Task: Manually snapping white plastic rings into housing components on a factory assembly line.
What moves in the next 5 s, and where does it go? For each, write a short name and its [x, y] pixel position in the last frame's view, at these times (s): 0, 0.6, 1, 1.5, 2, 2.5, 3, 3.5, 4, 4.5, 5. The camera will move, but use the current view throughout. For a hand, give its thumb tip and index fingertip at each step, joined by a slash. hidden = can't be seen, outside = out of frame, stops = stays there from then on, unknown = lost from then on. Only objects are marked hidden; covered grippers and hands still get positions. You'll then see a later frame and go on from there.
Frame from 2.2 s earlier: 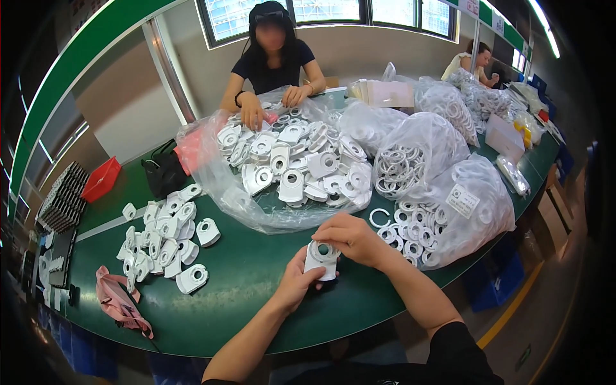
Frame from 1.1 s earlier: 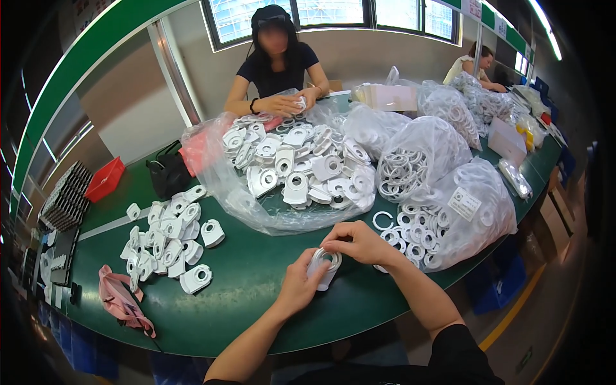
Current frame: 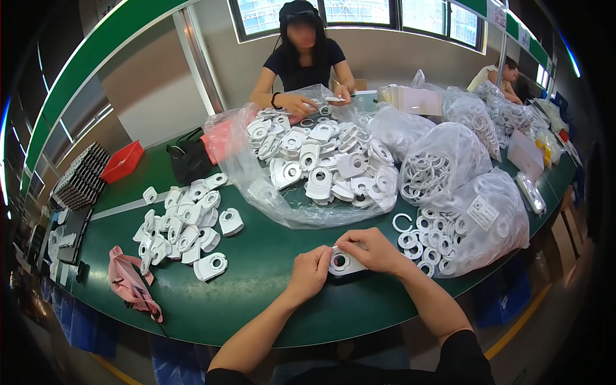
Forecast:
white plastic housing: [346, 263] [343, 250] [329, 239] hidden hidden hidden hidden hidden hidden hidden hidden
white plastic housing: [319, 183] [319, 183] [319, 183] [319, 183] [318, 182] [326, 215] [333, 257] [339, 255] [340, 252] [336, 252] [345, 263]
white C-shaped snap ring: [339, 261] [340, 244] [327, 228] hidden hidden hidden hidden hidden hidden hidden hidden
white C-shaped snap ring: [402, 222] [402, 222] [402, 222] [402, 222] [402, 222] [402, 222] [399, 221] [351, 234] [341, 242] [337, 242] [347, 254]
left hand: [331, 249]/[332, 260] [343, 259]/[334, 243] [319, 244]/[317, 233] [224, 196]/[211, 196] [323, 185]/[308, 168] [313, 195]/[323, 190] [326, 243]/[341, 241] [343, 266]/[344, 245] [341, 263]/[345, 243] [338, 251]/[342, 238] [349, 258]/[350, 253]
right hand: [343, 247]/[339, 246] [340, 238]/[346, 236] [353, 229]/[347, 218] [407, 246]/[401, 232] [406, 248]/[403, 230] [390, 207]/[393, 198] [378, 222]/[380, 217] [363, 252]/[361, 246] [356, 256]/[346, 252] [352, 248]/[343, 238] [354, 244]/[349, 242]

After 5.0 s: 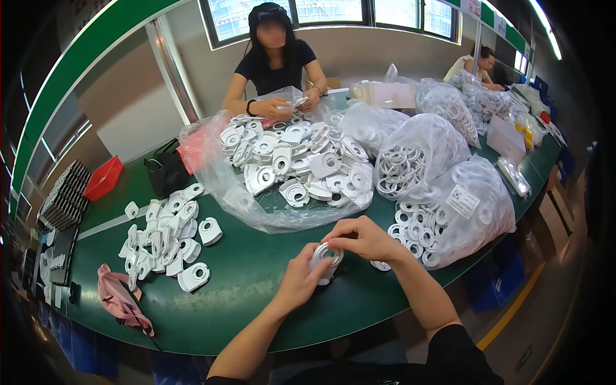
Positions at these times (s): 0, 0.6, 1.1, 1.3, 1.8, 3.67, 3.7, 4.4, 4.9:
white plastic housing: [324, 264] [318, 259] [328, 259] [330, 261] [324, 242] hidden hidden hidden hidden
white plastic housing: [294, 193] [294, 193] [294, 193] [294, 193] [294, 193] [274, 185] [275, 187] [316, 260] [310, 258]
white C-shaped snap ring: [327, 254] [317, 249] [322, 257] [324, 259] [319, 232] hidden hidden hidden hidden
white plastic ring: hidden hidden hidden hidden hidden [382, 258] [382, 258] [369, 254] [306, 250]
left hand: [329, 258]/[330, 253] [310, 247]/[313, 255] [311, 246]/[321, 257] [314, 250]/[313, 257] [317, 250]/[315, 254] [274, 183]/[266, 181] [271, 180]/[264, 180] [306, 246]/[314, 242] [298, 242]/[313, 241]
right hand: [332, 244]/[327, 242] [324, 236]/[320, 236] [323, 245]/[314, 243] [323, 248]/[317, 246] [326, 227]/[325, 228] [362, 361]/[337, 369] [366, 341]/[343, 342] [368, 253]/[366, 247] [314, 261]/[311, 255]

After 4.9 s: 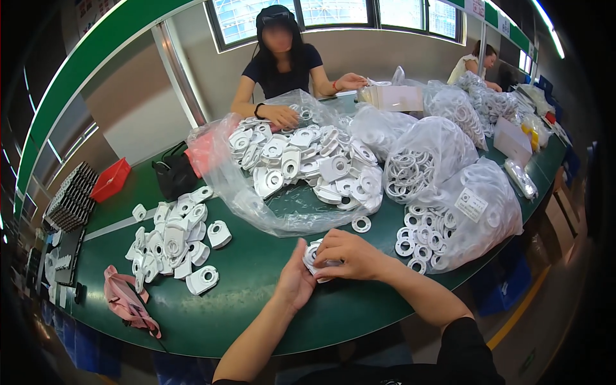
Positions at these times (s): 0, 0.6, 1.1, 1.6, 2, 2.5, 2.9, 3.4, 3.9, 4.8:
white plastic housing: [319, 262] [313, 264] [313, 254] [313, 254] [324, 252] [325, 254] [324, 260] [333, 277] [328, 250] [328, 264]
white plastic ring: [316, 254] [307, 254] [305, 247] [310, 245] [322, 243] [325, 245] [325, 249] [337, 267] [321, 240] [319, 257]
white C-shaped snap ring: hidden [329, 238] [327, 237] [333, 254] [323, 239] [325, 243] [324, 248] [336, 267] [321, 240] [318, 256]
left hand: [307, 246]/[322, 244] [310, 247]/[317, 246] [309, 247]/[312, 239] [325, 255]/[317, 242] [328, 264]/[325, 239] [327, 260]/[327, 241] [328, 259]/[330, 246] [327, 257]/[327, 261] [313, 250]/[319, 249] [315, 249]/[314, 253]
right hand: [323, 265]/[320, 259] [337, 236]/[334, 239] [336, 242]/[335, 235] [335, 243]/[332, 242] [337, 235]/[334, 237] [335, 239]/[335, 240] [336, 235]/[333, 232] [333, 255]/[332, 253] [334, 235]/[328, 238] [327, 251]/[323, 251]

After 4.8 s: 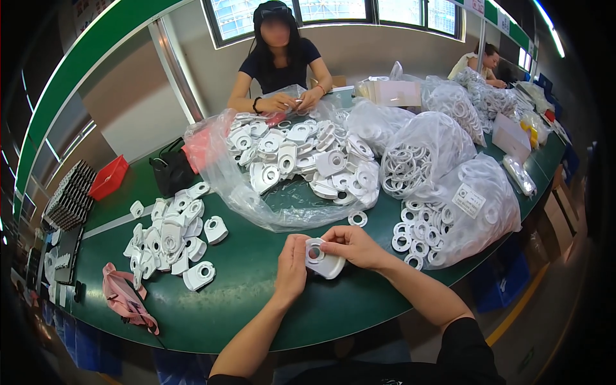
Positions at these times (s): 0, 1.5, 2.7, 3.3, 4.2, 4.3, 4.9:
white plastic housing: [264, 178] [265, 177] [319, 252] stops
white plastic ring: [357, 218] [350, 226] [316, 242] [314, 241] [321, 239] stops
white C-shaped snap ring: hidden hidden hidden [350, 210] [323, 233] [322, 236] [320, 241]
left hand: [312, 244]/[311, 248] [259, 179]/[254, 163] [313, 246]/[321, 238] [315, 245]/[319, 236] [329, 260]/[324, 236] [329, 260]/[324, 236] [324, 253]/[324, 237]
right hand: [323, 245]/[319, 245] [349, 235]/[354, 231] [389, 198]/[389, 184] [358, 203]/[355, 197] [335, 227]/[332, 227] [334, 229]/[332, 229] [329, 239]/[331, 236]

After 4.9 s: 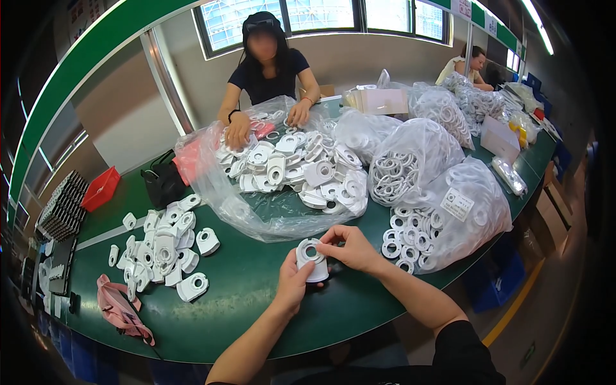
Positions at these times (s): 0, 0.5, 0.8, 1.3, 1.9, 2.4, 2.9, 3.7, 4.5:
white plastic housing: [312, 261] [321, 272] [321, 278] [325, 253] [326, 267] [318, 258] [321, 255] hidden hidden
white plastic ring: [311, 251] [323, 263] [323, 269] [319, 251] [319, 267] [311, 253] [319, 248] hidden hidden
white C-shaped snap ring: [311, 250] [323, 262] [323, 269] [319, 251] [319, 267] [311, 253] [319, 248] hidden hidden
white plastic ring: hidden hidden hidden hidden hidden hidden hidden [390, 237] [373, 239]
left hand: [315, 262]/[314, 246] [321, 264]/[320, 258] [313, 259]/[314, 265] [310, 254]/[316, 251] [308, 256]/[307, 264] [304, 249]/[307, 250] [322, 266]/[309, 241] [163, 217]/[164, 218] [312, 215]/[307, 207]
right hand: [319, 249]/[321, 245] [323, 251]/[320, 251] [321, 256]/[323, 256] [322, 240]/[317, 240] [321, 254]/[321, 253] [318, 246]/[318, 245] [316, 250]/[327, 243] [387, 242]/[382, 231] [379, 241]/[379, 232]

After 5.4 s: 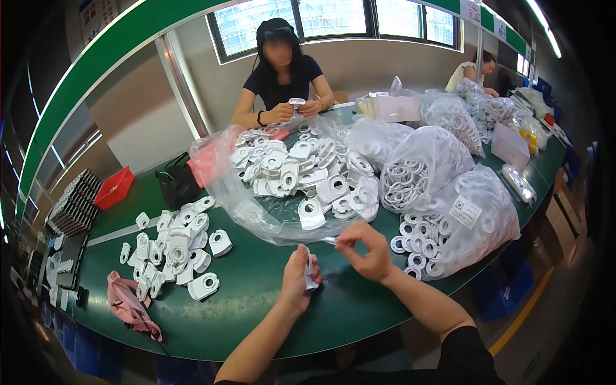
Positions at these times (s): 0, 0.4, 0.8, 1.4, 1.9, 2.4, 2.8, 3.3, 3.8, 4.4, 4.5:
white plastic housing: [310, 269] [317, 266] [320, 266] [320, 262] [322, 260] [328, 262] [328, 265] [323, 265] [331, 273] [327, 258] [327, 258]
white plastic ring: [331, 241] [315, 255] [314, 256] [317, 252] [322, 252] [329, 254] [330, 257] [326, 255] [333, 264] [320, 256] [321, 256]
white C-shaped snap ring: hidden hidden hidden [396, 192] [381, 194] [330, 249] [331, 254] [326, 254] [333, 264] [320, 256] [321, 256]
left hand: [296, 246]/[309, 258] [309, 256]/[317, 251] [313, 255]/[322, 252] [317, 256]/[324, 249] [323, 260]/[327, 249] [326, 274]/[335, 253] [326, 262]/[336, 253] [329, 266]/[332, 251] [328, 262]/[327, 262] [330, 262]/[326, 253] [326, 260]/[325, 254]
right hand: [340, 246]/[342, 240] [327, 270]/[323, 266] [360, 222]/[358, 212] [397, 202]/[401, 187] [388, 196]/[387, 190] [343, 247]/[340, 244] [345, 253]/[342, 251] [346, 236]/[337, 227] [334, 253]/[334, 253] [333, 245]/[329, 244] [332, 246]/[329, 245]

